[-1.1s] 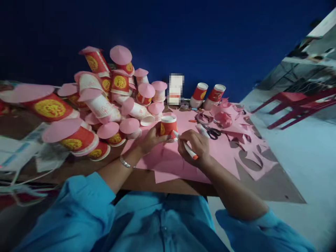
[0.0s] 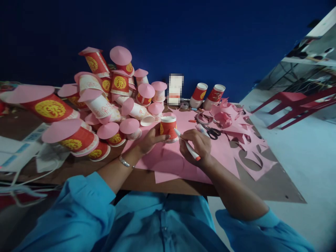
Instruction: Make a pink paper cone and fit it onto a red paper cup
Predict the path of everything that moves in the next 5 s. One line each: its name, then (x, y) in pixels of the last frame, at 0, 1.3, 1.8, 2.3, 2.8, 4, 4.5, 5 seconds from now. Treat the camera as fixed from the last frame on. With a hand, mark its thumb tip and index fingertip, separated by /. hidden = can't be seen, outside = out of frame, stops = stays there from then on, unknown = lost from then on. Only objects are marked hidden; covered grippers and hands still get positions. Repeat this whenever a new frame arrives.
white marker with orange end: (190, 148) (191, 148) (194, 132) (182, 125) (184, 126) (195, 144) (186, 147) (184, 145)
left hand: (171, 136)/(172, 127) (170, 136)/(170, 126) (165, 130)/(168, 116) (163, 131)/(173, 125) (174, 141)/(167, 120) (171, 136)/(170, 122) (175, 140)/(168, 123) (176, 141)/(170, 124)
right hand: (183, 140)/(179, 140) (180, 141)/(179, 137) (184, 127)/(183, 120) (169, 147)/(180, 114) (168, 142)/(180, 114) (183, 136)/(180, 131) (178, 142)/(175, 140) (177, 141)/(174, 139)

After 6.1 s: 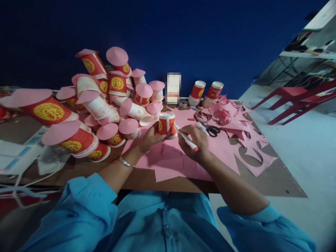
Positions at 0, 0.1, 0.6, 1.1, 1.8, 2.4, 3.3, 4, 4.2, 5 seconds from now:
white marker with orange end: (187, 140) (187, 140) (188, 144) (181, 144) (180, 146) (183, 143) (181, 145) (184, 141) (185, 141) (186, 144)
right hand: (180, 135)/(177, 134) (180, 136)/(178, 135) (179, 138)/(177, 137) (176, 140)/(172, 137) (174, 141)/(171, 141) (178, 138)/(175, 138) (176, 141)/(171, 139) (179, 137)/(175, 135) (179, 136)/(177, 135) (178, 139)/(176, 137)

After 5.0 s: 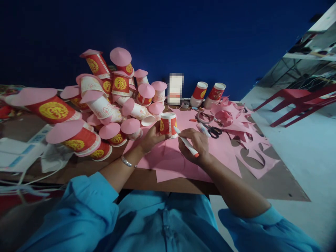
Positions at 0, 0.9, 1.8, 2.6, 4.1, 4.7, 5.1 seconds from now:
red paper cup with yellow emblem: (169, 125) (169, 125) (169, 125) (170, 127) (174, 130) (176, 128) (174, 130)
white marker with orange end: (188, 145) (186, 145) (189, 142) (191, 128) (204, 129) (191, 103) (182, 109)
left hand: (172, 135)/(169, 123) (173, 136)/(169, 125) (173, 136)/(169, 124) (175, 142)/(165, 119) (167, 137)/(167, 124) (162, 136)/(165, 124) (163, 136)/(167, 124)
right hand: (180, 139)/(178, 138) (179, 140)/(176, 139) (181, 138)/(178, 135) (177, 130)/(182, 117) (188, 119)/(186, 115) (185, 108)/(184, 104) (177, 121)/(175, 112)

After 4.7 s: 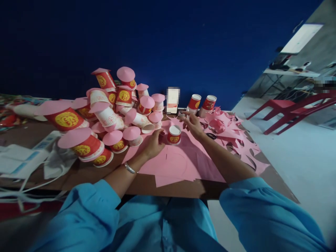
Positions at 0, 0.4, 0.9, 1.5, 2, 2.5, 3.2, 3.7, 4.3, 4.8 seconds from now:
white marker with orange end: (187, 113) (180, 118) (182, 118) (180, 121) hidden hidden hidden hidden hidden hidden
white tissue: (59, 162) (59, 162) (59, 162) (59, 162) (59, 162) (59, 162) (59, 162) (59, 162) (59, 162) (59, 153)
left hand: (162, 143)/(165, 132) (162, 143)/(166, 132) (163, 142)/(166, 131) (171, 146)/(168, 129) (172, 145)/(169, 133) (168, 145)/(168, 131) (162, 143)/(166, 135) (160, 142)/(165, 139) (99, 168)/(102, 166) (70, 158)/(69, 156)
right hand: (182, 118)/(181, 114) (175, 129)/(173, 121) (182, 125)/(177, 120) (180, 129)/(177, 122) (187, 127)/(186, 127) (188, 128)/(186, 125) (181, 130)/(182, 130) stops

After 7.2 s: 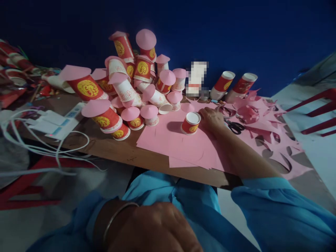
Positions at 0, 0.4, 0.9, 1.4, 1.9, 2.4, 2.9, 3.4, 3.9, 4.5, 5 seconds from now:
white tissue: hidden (144, 149) (127, 144) (130, 140) (113, 137) (124, 135) (127, 133) (137, 133) (130, 133) (100, 128) (104, 128)
right hand: (198, 113)/(199, 114) (198, 113)/(199, 115) (198, 113)/(200, 115) (199, 113)/(199, 115) (202, 110)/(201, 112) (202, 111)/(201, 113) (208, 105)/(206, 105) (210, 104)/(208, 105) (210, 106)/(208, 108) (217, 98)/(215, 99) (224, 84)/(221, 81)

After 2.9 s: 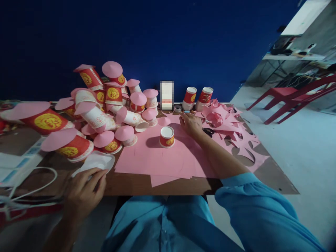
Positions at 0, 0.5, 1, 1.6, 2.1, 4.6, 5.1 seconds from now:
white tissue: (96, 165) (107, 163) (100, 164) (65, 165) stops
left hand: (103, 175)/(107, 170) (112, 167)/(113, 164) (110, 171)/(114, 163) (76, 169)/(76, 169) (84, 169)/(82, 168) (246, 246)/(233, 168) (218, 148)/(244, 157)
right hand: (181, 117)/(180, 118) (183, 117)/(182, 117) (182, 118)/(182, 120) (187, 111)/(185, 111) (189, 98)/(188, 96) unknown

